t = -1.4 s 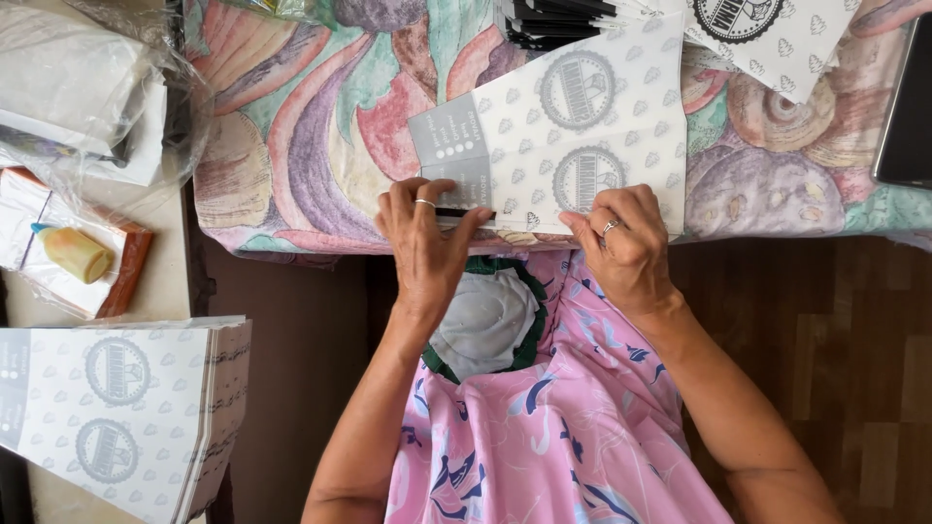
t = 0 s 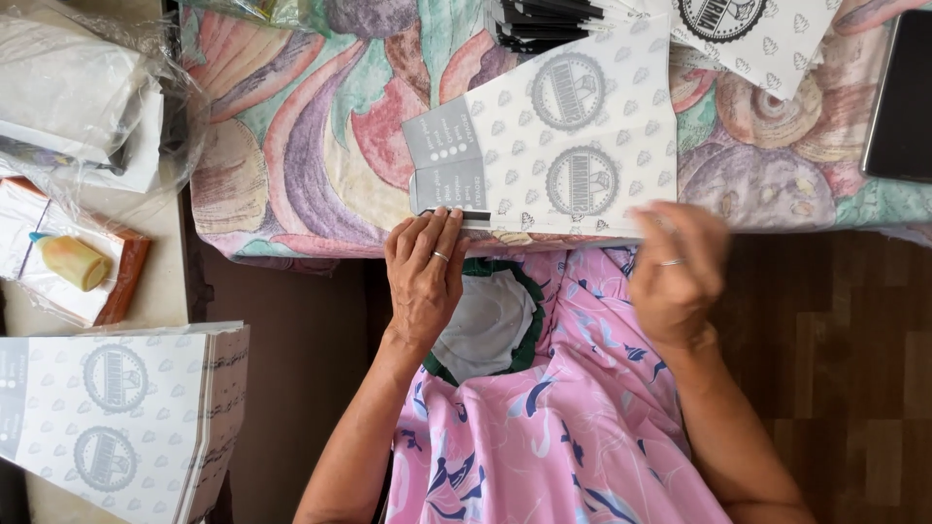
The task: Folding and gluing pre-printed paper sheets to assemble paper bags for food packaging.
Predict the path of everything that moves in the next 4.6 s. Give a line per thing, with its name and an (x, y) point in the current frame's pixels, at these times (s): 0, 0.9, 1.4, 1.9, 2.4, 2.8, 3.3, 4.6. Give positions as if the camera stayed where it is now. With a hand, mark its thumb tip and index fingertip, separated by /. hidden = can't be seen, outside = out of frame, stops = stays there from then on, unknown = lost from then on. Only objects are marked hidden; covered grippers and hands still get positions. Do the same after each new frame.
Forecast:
printed shawarma wrapper sheet: (561, 140) (557, 138) (560, 135) (564, 170) (555, 170) (558, 181) stops
left hand: (467, 237)/(460, 211) (505, 213)/(500, 200) (506, 80)/(502, 67) (512, 195)/(522, 199) (513, 203)/(519, 199) (521, 217)/(523, 214) (524, 220)/(521, 214) (462, 215)/(475, 214)
right hand: (648, 226)/(633, 212) (533, 245)/(538, 215) (535, 242)/(539, 214) (536, 248)/(540, 221) (548, 244)/(538, 222) (557, 248)/(543, 234) (576, 229)/(569, 226) (603, 213)/(600, 215)

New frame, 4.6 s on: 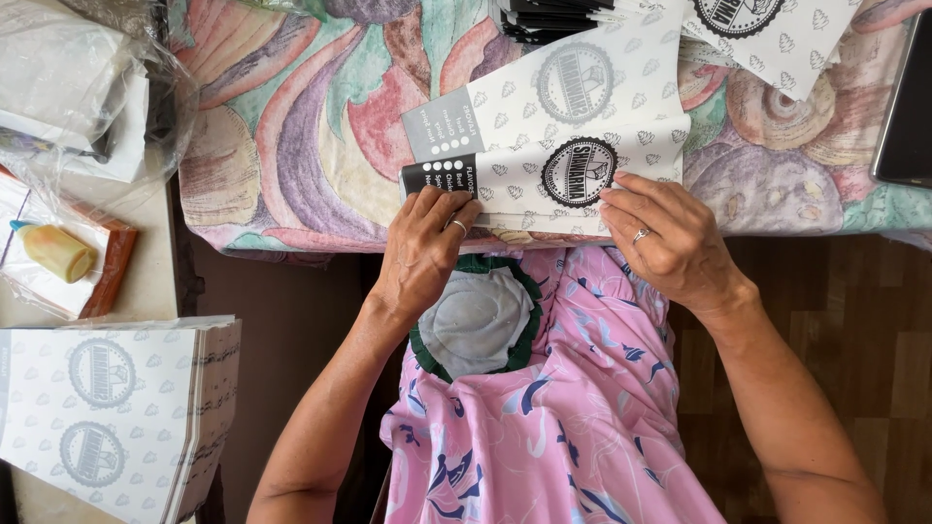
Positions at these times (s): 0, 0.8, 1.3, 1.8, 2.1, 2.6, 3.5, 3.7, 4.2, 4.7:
printed shawarma wrapper sheet: (561, 176) (560, 176) (561, 177) (558, 173) (559, 173) (560, 176) (555, 169) (561, 171) (558, 116) (536, 122)
left hand: (463, 210)/(476, 210) (437, 210)/(450, 200) (455, 217)/(466, 207) (450, 220)/(465, 210) (444, 217)/(466, 200) (469, 222)/(487, 194) (388, 184)/(392, 154) (391, 178)/(422, 155) (415, 169)/(420, 174) (408, 126)/(369, 120)
right hand: (608, 211)/(605, 213) (611, 204)/(609, 207) (589, 209)/(595, 198) (582, 213)/(603, 131) (589, 214)/(622, 118) (596, 217)/(620, 120) (601, 217)/(618, 118) (602, 223)/(621, 118) (517, 228)/(505, 205) (487, 212)/(489, 154)

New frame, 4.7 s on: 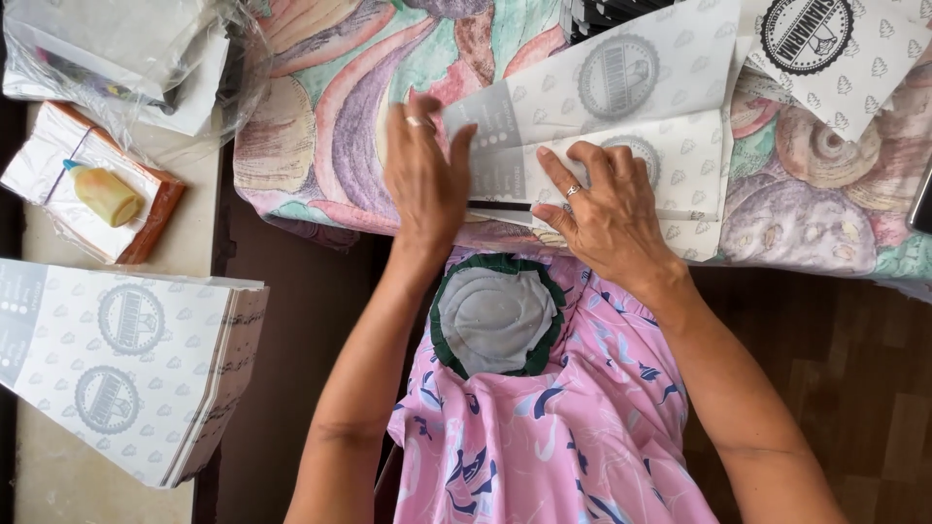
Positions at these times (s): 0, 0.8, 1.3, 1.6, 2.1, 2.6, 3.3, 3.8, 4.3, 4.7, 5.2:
printed shawarma wrapper sheet: (597, 128) (606, 132) (600, 96) (605, 74) (621, 110) (617, 117) (613, 148) stops
left hand: (469, 118)/(434, 106) (527, 100)/(519, 71) (505, 33)/(503, 43) (513, 19)/(508, 36) (541, 122)/(554, 121) (535, 136)/(547, 125) (523, 164)/(533, 170) (512, 155)/(523, 142) (507, 157)/(524, 147) (502, 152)/(526, 143) (580, 133)/(584, 132)
right hand: (536, 209)/(543, 154) (600, 209)/(602, 184) (580, 227)/(598, 171) (611, 199)/(627, 162) (628, 127)/(657, 138) (627, 164)/(624, 147) (641, 190)/(643, 195) (662, 199)/(661, 191) (663, 195)/(663, 192) (655, 201)/(664, 162) (656, 212)/(685, 118)

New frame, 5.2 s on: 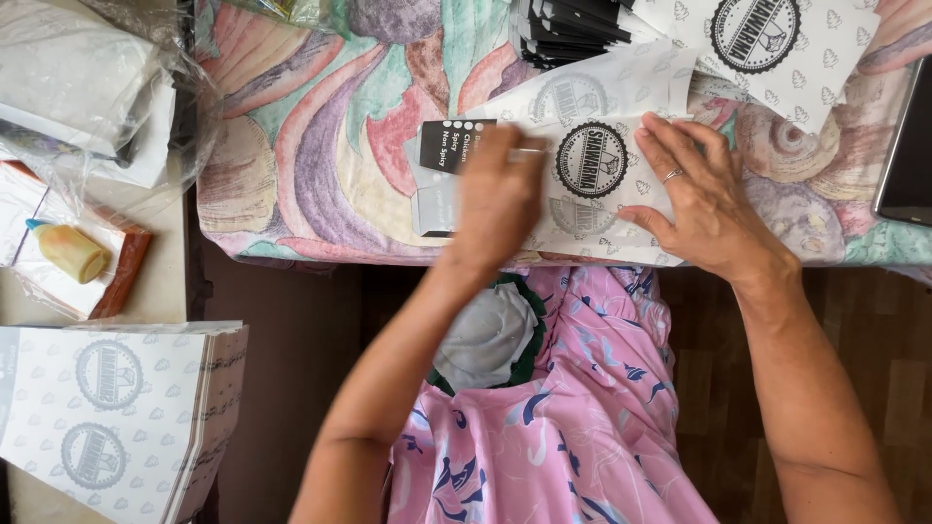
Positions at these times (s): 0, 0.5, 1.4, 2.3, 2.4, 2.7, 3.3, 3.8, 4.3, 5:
printed shawarma wrapper sheet: (572, 156) (570, 152) (573, 154) (574, 156) (573, 155) (571, 156) (569, 156) (585, 125) (646, 82) (755, 5)
printed shawarma wrapper sheet: (568, 211) (568, 211) (568, 211) (568, 211) (568, 211) (568, 211) (568, 211) (568, 211) (562, 159) (562, 148)
folded shawarma wrapper with black logo: (759, 33) (759, 33) (759, 33) (759, 33) (764, 31) (713, 9) stops
left hand: (537, 148)/(541, 147) (461, 164)/(475, 113) (429, 156)/(448, 163) (565, 172)/(545, 115) (566, 171)/(549, 116) (559, 171)/(545, 118) (462, 166)/(465, 160) (483, 158)/(479, 162) (504, 213)/(504, 199) (509, 212)/(506, 194)
right hand: (621, 220)/(639, 126) (624, 214)/(644, 128) (638, 216)/(649, 129) (652, 201)/(685, 112) (675, 188)/(720, 118) (609, 207)/(625, 155) (612, 205)/(631, 150) (632, 198)/(636, 170) unknown

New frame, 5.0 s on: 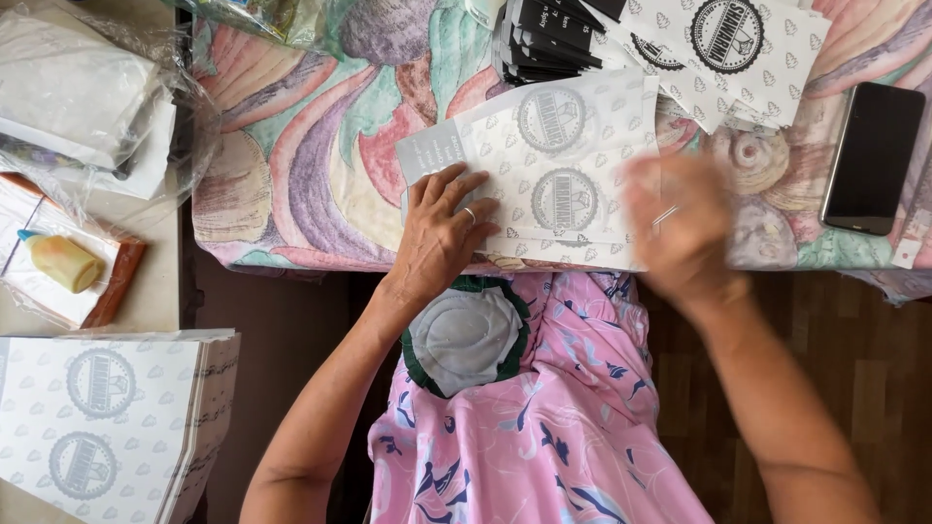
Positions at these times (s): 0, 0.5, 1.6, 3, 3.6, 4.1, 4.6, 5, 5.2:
printed shawarma wrapper sheet: (543, 164) (545, 161) (545, 164) (554, 197) stops
left hand: (495, 223)/(492, 207) (482, 222)/(463, 198) (379, 186)/(372, 158) (518, 234)/(525, 233) (459, 227)/(467, 229) stops
right hand: (640, 175)/(632, 174) (513, 284)/(522, 233) (542, 281)/(555, 236) (578, 236)/(577, 225) (579, 235)/(578, 235) (582, 233)/(580, 235) (619, 230)/(618, 230) stops

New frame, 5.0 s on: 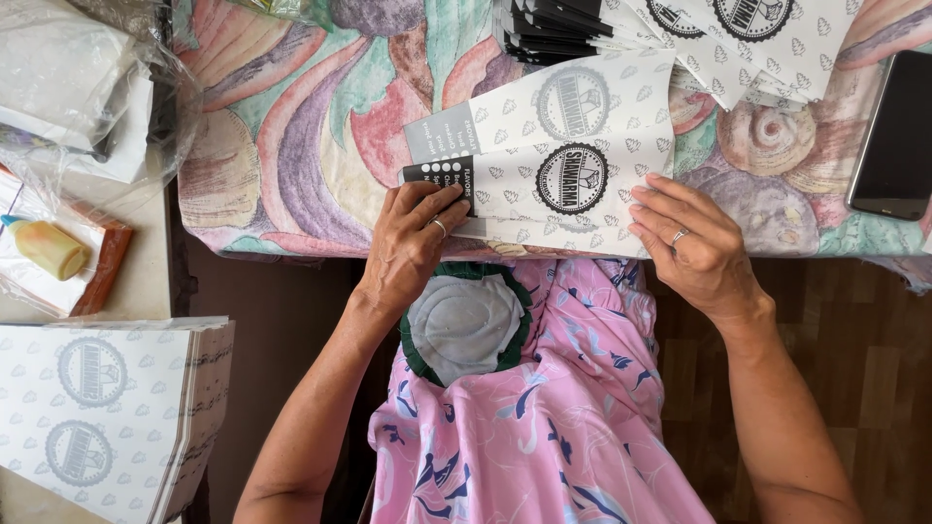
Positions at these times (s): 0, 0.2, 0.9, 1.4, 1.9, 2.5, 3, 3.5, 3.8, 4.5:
left hand: (460, 212)/(465, 208) (460, 212)/(465, 210) (457, 214)/(467, 202) (479, 234)/(494, 213) (493, 254)/(501, 216) (492, 248)/(499, 217) (487, 238)/(491, 219) (539, 166)/(538, 156) (462, 173)/(454, 154) (430, 211)/(432, 208)
right hand: (629, 217)/(628, 211) (629, 218)/(629, 214) (630, 218)/(631, 212) (635, 220)/(625, 209) (697, 216)/(640, 194) (536, 219)/(534, 213) (530, 218)/(549, 146) (534, 214)/(553, 139) stops

